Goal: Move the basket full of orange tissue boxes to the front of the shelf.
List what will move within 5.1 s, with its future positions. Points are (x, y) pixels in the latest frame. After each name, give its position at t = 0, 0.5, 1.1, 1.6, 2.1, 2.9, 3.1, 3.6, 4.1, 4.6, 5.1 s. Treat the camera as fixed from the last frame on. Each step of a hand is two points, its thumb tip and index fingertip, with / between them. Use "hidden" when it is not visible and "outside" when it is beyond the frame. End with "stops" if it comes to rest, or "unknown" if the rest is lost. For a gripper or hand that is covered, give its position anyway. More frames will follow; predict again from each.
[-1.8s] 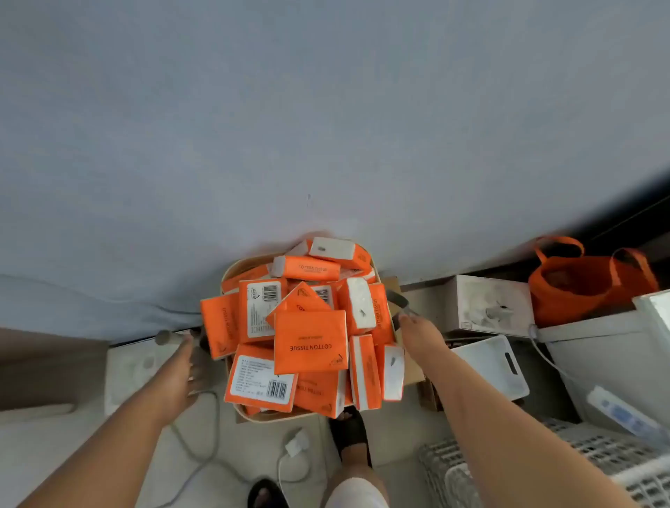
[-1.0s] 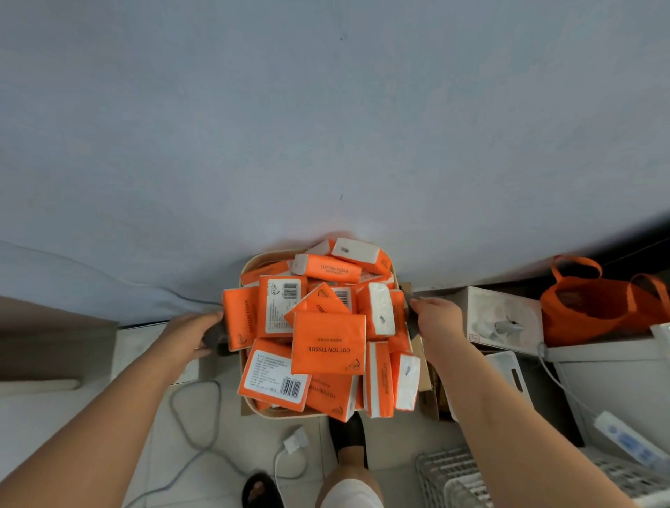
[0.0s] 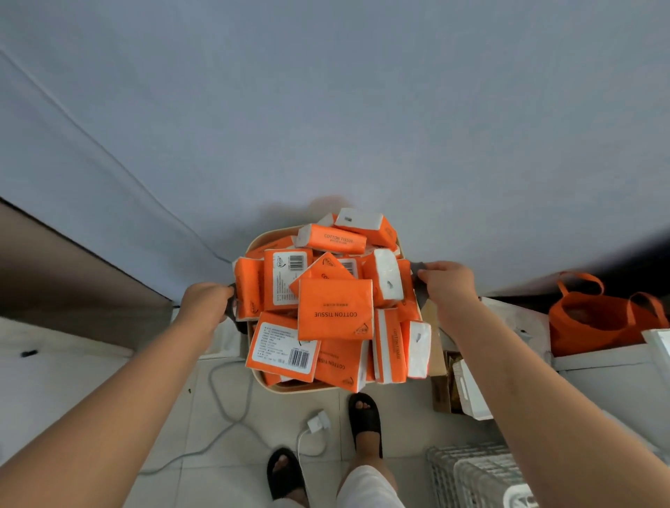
beige basket of tissue packs: (329, 307) (209, 362) outside outside outside hidden hidden hidden hidden hidden outside
orange tissue pack: (335, 309) (202, 374) outside outside hidden hidden hidden hidden hidden hidden hidden
orange tissue pack: (365, 227) (212, 255) outside hidden hidden hidden hidden hidden hidden hidden hidden
orange tissue pack: (383, 277) (248, 311) outside outside hidden hidden hidden hidden hidden hidden hidden
orange tissue pack: (387, 346) (279, 391) outside outside outside hidden hidden hidden hidden hidden hidden
orange tissue pack: (325, 270) (172, 331) outside hidden hidden hidden hidden hidden hidden hidden hidden
orange tissue pack: (332, 239) (168, 287) outside hidden hidden hidden hidden hidden hidden hidden hidden
left hand: (229, 291)/(231, 295) (47, 414)/(45, 420) outside unknown
right hand: (423, 271)/(416, 267) (288, 288)/(283, 287) outside outside unknown

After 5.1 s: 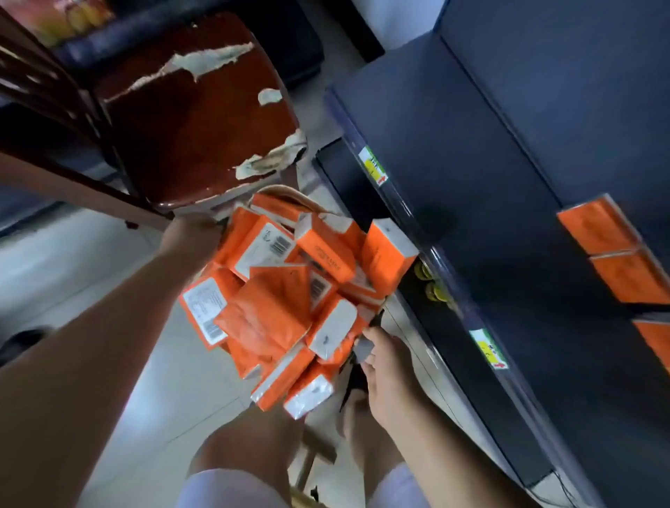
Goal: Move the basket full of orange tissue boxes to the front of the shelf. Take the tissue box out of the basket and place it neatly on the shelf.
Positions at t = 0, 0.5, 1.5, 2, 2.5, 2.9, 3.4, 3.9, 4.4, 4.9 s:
beige basket of tissue packs: (293, 299) (307, 288) (316, 248) stops
orange tissue pack: (262, 317) (289, 298) (293, 284) (298, 286) (301, 288) (295, 288) (325, 299) (470, 352) (596, 452) (639, 419)
orange tissue pack: (388, 255) (382, 268) (401, 311) (407, 297) (396, 290) (392, 292) (400, 325) (528, 427) outside outside
orange tissue pack: (332, 327) (334, 310) (339, 296) (339, 296) (339, 296) (339, 296) (339, 296) hidden hidden hidden
orange tissue pack: (283, 376) (298, 340) (299, 322) (299, 322) (299, 322) (299, 322) (299, 322) hidden hidden hidden
orange tissue pack: (287, 285) (309, 277) (318, 273) (318, 273) (318, 273) (318, 273) (318, 273) hidden hidden hidden
orange tissue pack: (326, 247) (340, 258) (344, 271) (344, 271) (344, 271) (344, 271) hidden hidden hidden hidden
left hand: (224, 226)/(225, 231) (278, 235)/(277, 238) (274, 266)/(276, 260) (301, 284)/(294, 256) (305, 288)/(298, 268) (293, 285)/(294, 271) (321, 298)/(323, 279) (466, 342)/(463, 335) (590, 454)/(597, 437) (637, 438)/(633, 404)
right hand: (358, 325)/(352, 336) (350, 311)/(347, 319) (385, 325)/(385, 323) (397, 299)/(406, 298) (389, 287)/(396, 286) (391, 289)/(397, 289) (406, 325)/(413, 319) (532, 428)/(539, 420) outside outside

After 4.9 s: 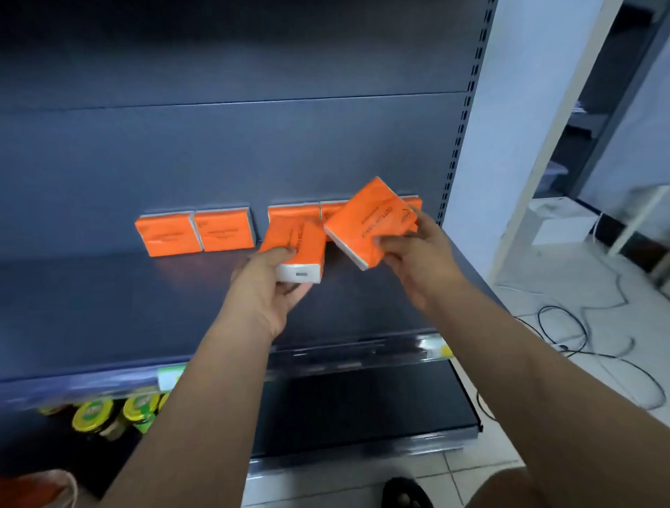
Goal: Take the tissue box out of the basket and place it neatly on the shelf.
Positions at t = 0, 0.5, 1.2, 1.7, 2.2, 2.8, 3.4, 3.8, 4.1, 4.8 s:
orange tissue pack: (293, 249) (293, 235) (334, 243) (338, 222) (345, 226) (342, 231) (341, 232) (343, 232) (351, 230) (350, 231)
orange tissue pack: (370, 222) (404, 218) (391, 223) (390, 221) (401, 223) (401, 223) (391, 224) (396, 224) (399, 223) (408, 222)
orange tissue pack: (293, 214) (293, 214) (293, 214) (293, 214) (294, 221) (280, 224) stops
left hand: (295, 253)/(284, 250) (289, 232)/(286, 231) (333, 245)/(321, 245) (336, 231)/(320, 224) (336, 230)/(337, 229) (322, 240)/(318, 244) (320, 237)/(318, 240) (322, 235)/(317, 238) (326, 233)/(324, 236) (326, 236)/(325, 238)
right hand: (376, 247)/(391, 213) (410, 215)/(409, 195) (400, 222)/(391, 203) (381, 202)/(377, 206) (369, 218)/(380, 219) (373, 222)/(376, 223) (380, 221)/(375, 197) (396, 224)/(389, 199) (390, 228)/(388, 199) (375, 222)/(379, 207)

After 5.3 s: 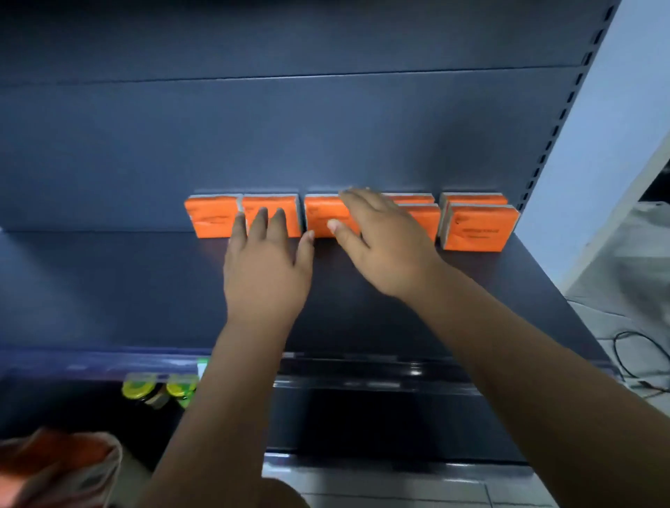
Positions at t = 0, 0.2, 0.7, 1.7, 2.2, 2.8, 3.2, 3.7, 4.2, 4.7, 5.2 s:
orange tissue pack: hidden outside outside outside outside (304, 268) (327, 248) (323, 228) (324, 230) (320, 217) (326, 226)
orange tissue pack: hidden hidden hidden outside outside (143, 300) (216, 294) (249, 278) (208, 248) (225, 249) (245, 255)
left hand: (305, 234)/(274, 217) (170, 308)/(135, 283) outside outside outside (126, 286)/(128, 273) (208, 289)/(208, 268) (240, 275)/(239, 253) (209, 247)/(190, 229) (214, 261)/(213, 235) (237, 255)/(237, 234)
right hand: (335, 223)/(346, 195) (225, 304)/(244, 257) outside outside outside (320, 248)/(333, 236) (369, 264)/(347, 242) (340, 251)/(346, 219) (341, 215)/(350, 234) (323, 212)/(339, 187) (321, 226)/(312, 207)

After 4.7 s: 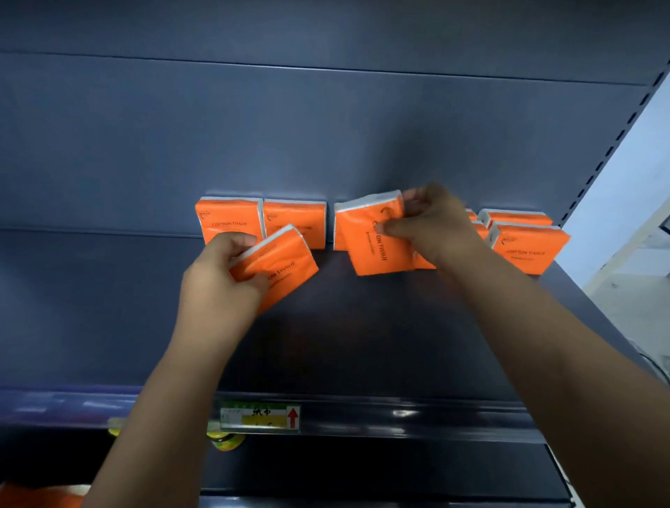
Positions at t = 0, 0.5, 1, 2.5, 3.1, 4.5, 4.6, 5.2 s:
orange tissue pack: (275, 267) (290, 274) (285, 273) (294, 238) (291, 233) stops
left hand: (257, 279)/(262, 250) (278, 271)/(280, 248) (269, 270)/(269, 243) (274, 244)/(258, 220) (230, 248)/(188, 226) outside outside outside
right hand: (379, 228)/(400, 202) (363, 241)/(353, 219) (357, 239)/(350, 215) (316, 237)/(313, 217) (265, 247)/(284, 215) outside outside outside

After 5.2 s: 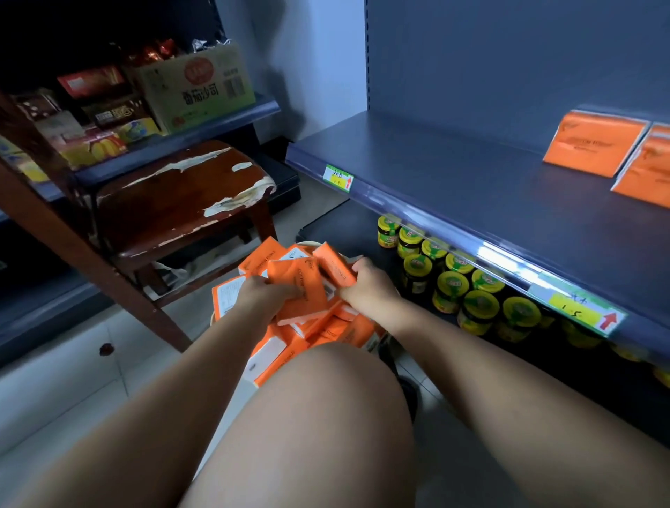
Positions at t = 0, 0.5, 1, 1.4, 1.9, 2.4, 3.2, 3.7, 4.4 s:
orange tissue pack: (297, 289) (277, 259) (290, 206) (400, 148) (580, 118) (602, 144) (579, 144) (584, 148) (610, 112)
orange tissue pack: (334, 265) (337, 245) (364, 194) (508, 166) outside outside outside outside (603, 139)
left hand: (306, 290)/(281, 285) (286, 266)/(261, 261) (291, 211)/(271, 211) (394, 158)/(376, 160) (570, 128)/(538, 130) (586, 156)/(573, 140) (573, 146)/(548, 146) (560, 157)/(547, 150) (572, 115)/(567, 130)
right hand: (335, 291)/(347, 276) (348, 252)/(352, 257) (372, 213)/(369, 208) (531, 213)/(519, 178) outside outside outside outside (618, 167)/(644, 147)

